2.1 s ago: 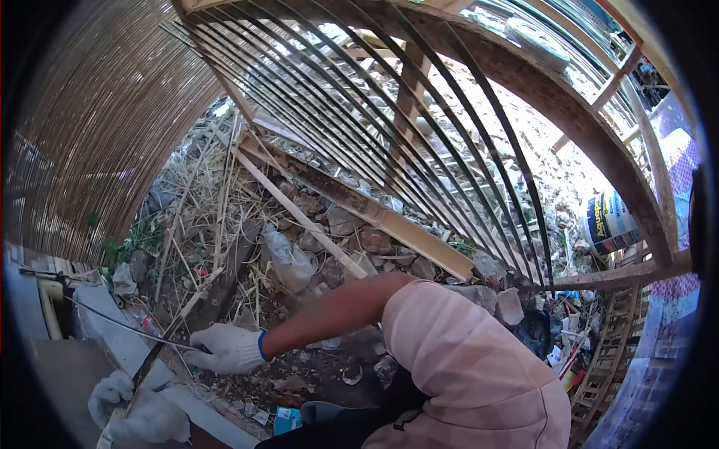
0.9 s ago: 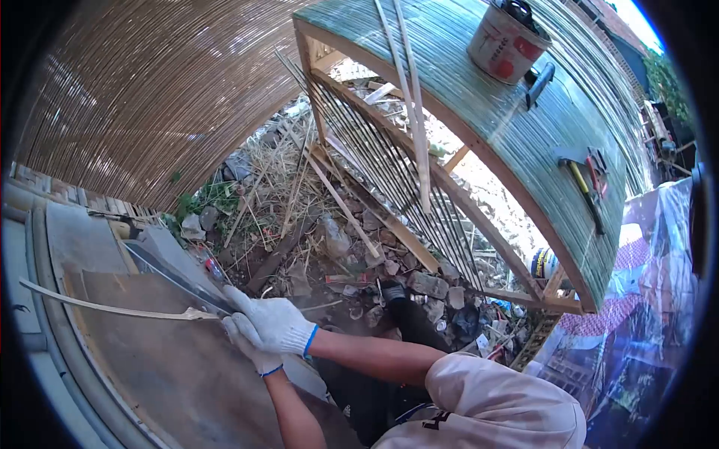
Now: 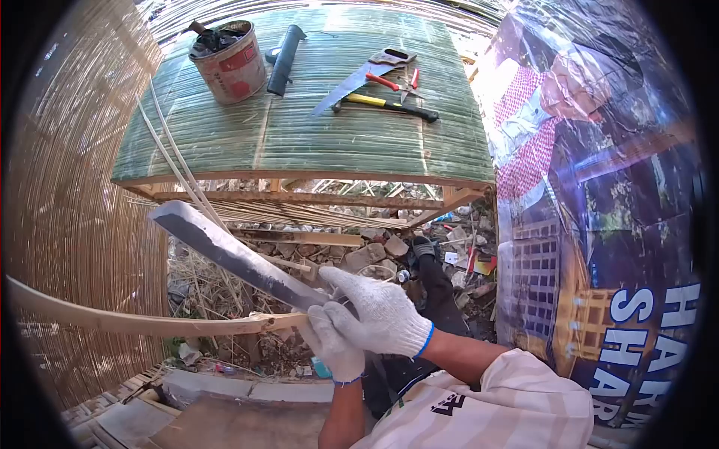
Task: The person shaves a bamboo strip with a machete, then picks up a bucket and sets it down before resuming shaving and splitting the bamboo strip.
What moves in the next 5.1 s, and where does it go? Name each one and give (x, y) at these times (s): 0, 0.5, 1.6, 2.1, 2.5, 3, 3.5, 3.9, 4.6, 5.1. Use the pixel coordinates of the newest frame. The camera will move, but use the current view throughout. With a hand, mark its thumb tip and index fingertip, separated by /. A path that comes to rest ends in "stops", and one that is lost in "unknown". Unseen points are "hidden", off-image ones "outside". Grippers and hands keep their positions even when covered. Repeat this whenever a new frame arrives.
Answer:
machete with dark curved handle: (270, 277) (419, 123) (422, 99) (427, 119) (432, 127) (328, 200) (197, 236) (139, 249) (143, 318) (166, 359)
long bamboo strip with a knot: (256, 323) (397, 106) (418, 72) (412, 101) (406, 128) (295, 210) (168, 271) (97, 270) (106, 339) (138, 401)
white paint bucket with yellow handle: (462, 153) (462, 153) (462, 152) (458, 164) (475, 201) (470, 274) (445, 312) (415, 318) (377, 326) (357, 327)
left hand: (308, 309)/(306, 295) (428, 134)/(425, 139) (441, 118)/(436, 125) (442, 127)/(434, 135) (446, 145)/(446, 150) (335, 240)/(341, 243) (206, 276)/(212, 271) (142, 277)/(150, 275) (147, 338)/(151, 331) (178, 390)/(177, 381)
right hand: (333, 307)/(329, 267) (494, 108)/(493, 102) (481, 157)/(477, 157) (481, 175)/(478, 174) (496, 211)/(492, 207) (506, 287)/(503, 283) (481, 329)/(477, 325) (451, 323)/(444, 313) (390, 316)/(384, 309) (365, 292)/(367, 289)

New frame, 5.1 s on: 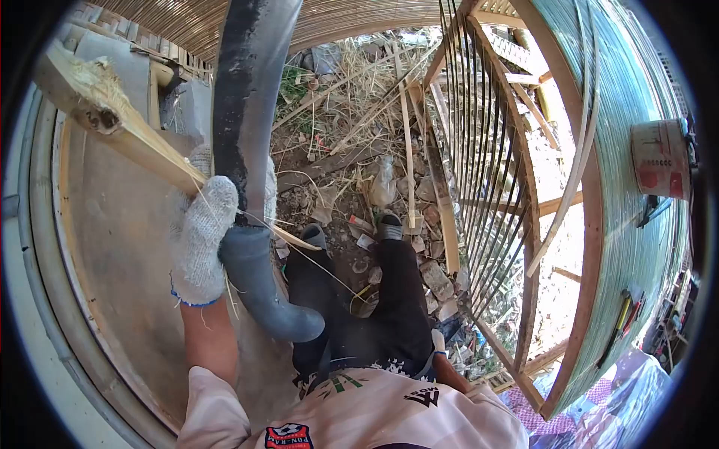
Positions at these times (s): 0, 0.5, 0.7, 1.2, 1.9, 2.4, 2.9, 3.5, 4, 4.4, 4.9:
machete with dark curved handle: (244, 123) (252, 187) (265, 224) (241, 314) (238, 203) (233, 196) (261, 198) (253, 171) (284, 129) (278, 131) (280, 141)
long bamboo strip with a knot: (103, 112) (171, 189) (209, 232) (207, 325) (195, 251) (180, 231) (193, 229) (248, 217) (268, 162) (255, 156) (247, 154)
white paint bucket with yellow handle: (381, 327) (374, 309) (374, 309) (373, 307) (372, 304) (369, 298) (377, 302) (370, 305) (373, 296) (376, 299) (362, 275)
left hand: (191, 188)/(208, 167) (246, 223)/(245, 202) (269, 251)/(274, 235) (263, 332)/(272, 323) (248, 230)/(239, 214) (237, 216)/(233, 202) (257, 219)/(248, 204) (284, 194)/(278, 186) (301, 155)/(304, 151) (292, 154)/(294, 149) (282, 154)/(286, 150)
right hand: (424, 325)/(425, 323) (442, 281)/(442, 278) (440, 242)/(444, 221) (367, 304)/(365, 287) (360, 330)/(354, 323) (378, 303)/(374, 299) (383, 308)/(381, 302) (375, 275)/(381, 267) (384, 251)/(378, 243) (373, 260)/(374, 255) (371, 296)/(365, 279)

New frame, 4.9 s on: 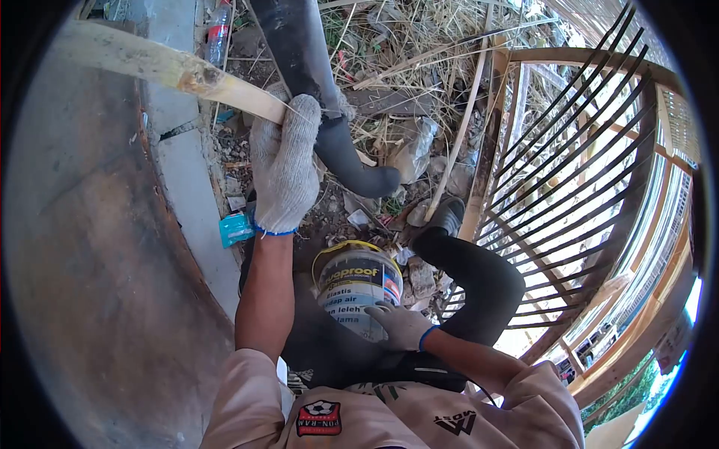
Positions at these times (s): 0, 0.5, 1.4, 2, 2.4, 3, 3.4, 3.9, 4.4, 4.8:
machete with dark curved handle: (306, 62) (288, 97) (280, 196) (361, 439) outside (463, 275) (394, 201) (276, 241) (267, 229) (277, 219)
long bamboo strip with a knot: (202, 79) (196, 130) (157, 218) outside (287, 446) (151, 436) (169, 346) (156, 361) (157, 365) (153, 381)
white paint bucket with yellow handle: (358, 291) (360, 296) (354, 304) (353, 312) stops
left hand: (304, 101)/(312, 87) (290, 147)/(310, 147) (286, 253)/(305, 227) (352, 438)/(362, 417) (342, 427)/(350, 408) (235, 422)/(251, 403) (247, 317)/(256, 280) (197, 360)/(176, 296) (181, 354)/(207, 313) (170, 380)/(202, 331)
right hand: (377, 346)/(368, 310) (379, 342)/(362, 317) (351, 342)/(348, 332) (350, 345)/(350, 333) (392, 408)/(417, 394) (418, 330)/(438, 299) (387, 295)/(403, 262) (325, 305)/(343, 267) (321, 296)/(333, 272) (326, 275)/(333, 260)

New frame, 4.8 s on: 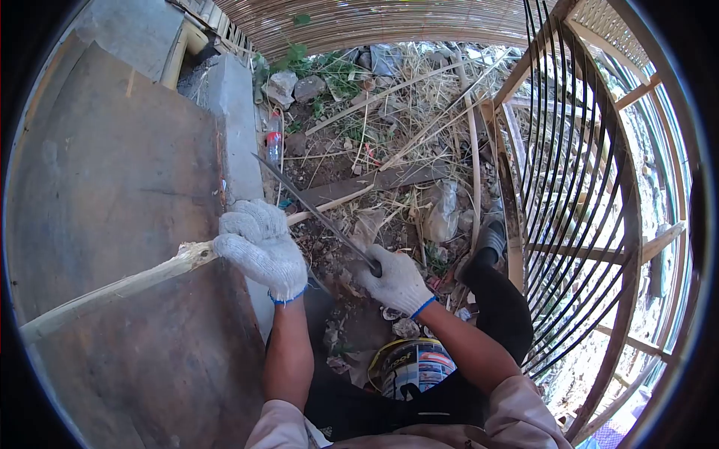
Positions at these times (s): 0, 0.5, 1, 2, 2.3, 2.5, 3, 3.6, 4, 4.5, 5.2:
machete with dark curved handle: (324, 220) (354, 208) (376, 199) (386, 205) (381, 205) (372, 212) (384, 214) (383, 215) (378, 214) (388, 218) (349, 214)
long bamboo strip with a knot: (193, 256) (183, 251) (185, 252) (168, 243) (164, 252) (171, 252) (171, 252) (172, 252) (167, 253) (166, 252) (161, 221)
left hand: (213, 243)/(253, 238) (201, 244)/(244, 242) (204, 241)/(250, 240) (184, 235)/(228, 238) (173, 234)/(216, 249) (182, 230)/(222, 253) unknown
right hand: (365, 270)/(371, 260) (380, 248)/(387, 246) (389, 231)/(395, 229) (400, 234)/(406, 234) (397, 240)/(403, 239) (393, 245)/(399, 246) (402, 247)/(406, 247) (401, 253)/(406, 255) (395, 251)/(401, 253) (403, 252)/(408, 255) (368, 264)/(377, 261)

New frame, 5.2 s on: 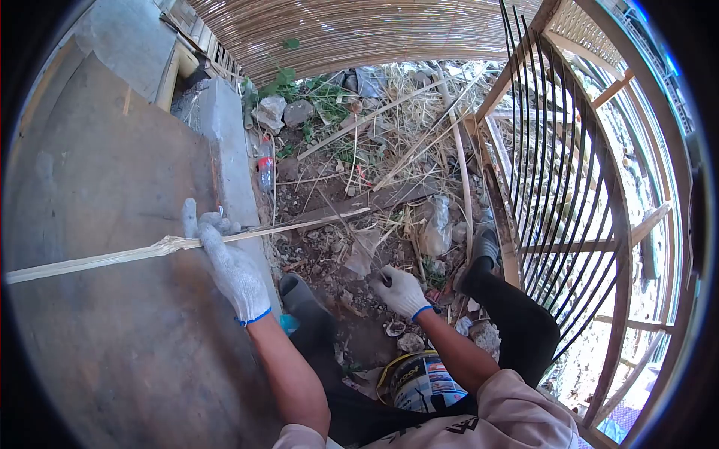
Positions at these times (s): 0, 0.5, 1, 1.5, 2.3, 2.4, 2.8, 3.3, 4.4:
machete with dark curved handle: (352, 233) (320, 241) (295, 250) (341, 235) (357, 236) (367, 237) (369, 242) (368, 246) outside
long bamboo strip with a knot: (171, 245) (169, 267) (178, 290) (172, 287) (170, 288) (172, 288) (177, 287) (190, 302) outside
left hand: (202, 224)/(193, 207) (180, 262)/(214, 248) (190, 291)/(232, 261) (180, 279)/(226, 264) (182, 279)/(224, 266) (182, 281)/(224, 264) (191, 282)/(233, 264) (205, 292)/(242, 275) unknown
right hand: (375, 281)/(382, 277) (347, 290)/(355, 285) (332, 298)/(340, 296) (359, 273)/(364, 275) (371, 266)/(376, 267) (377, 267)/(382, 269) (380, 271)/(386, 273) (386, 274)/(395, 274) outside

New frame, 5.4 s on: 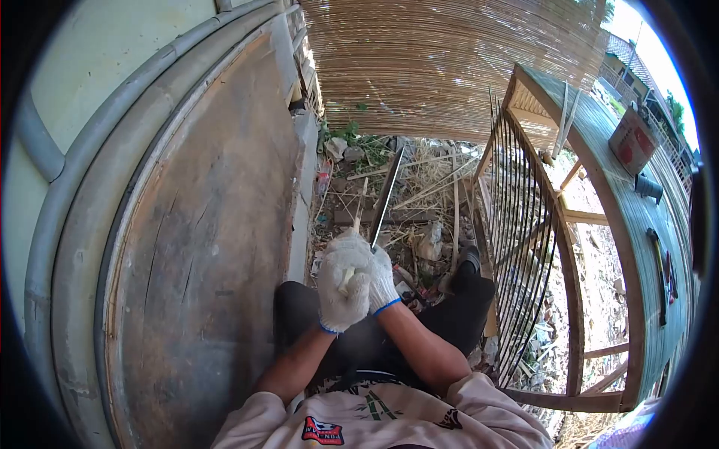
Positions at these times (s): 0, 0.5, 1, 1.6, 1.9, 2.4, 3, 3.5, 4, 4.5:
machete with dark curved handle: (384, 202) (416, 185) (430, 173) (450, 207) (429, 194) (396, 209) (380, 163) (378, 176) (380, 192) (385, 212)
long bamboo strip with a knot: (357, 222) (363, 175) (388, 120) (429, 167) (416, 147) (403, 155) (412, 146) (415, 150) (409, 150) (414, 146)
left hand: (370, 276)/(361, 254) (322, 145)/(331, 161) (325, 89)/(341, 116) (382, 118)/(381, 150) (352, 74)/(360, 116) (336, 60)/(346, 103) (367, 57)/(369, 99) (382, 58)/(383, 101) (381, 54)/(377, 96) (377, 51)/(370, 94)
right hand: (357, 235)/(348, 242) (409, 227)/(411, 240) (432, 204)/(434, 215) (451, 236)/(450, 240) (439, 237)/(440, 235) (407, 248)/(407, 249) (408, 208)/(398, 218) (401, 210)/(389, 221) (396, 221)/(391, 235) (398, 231)/(394, 246)

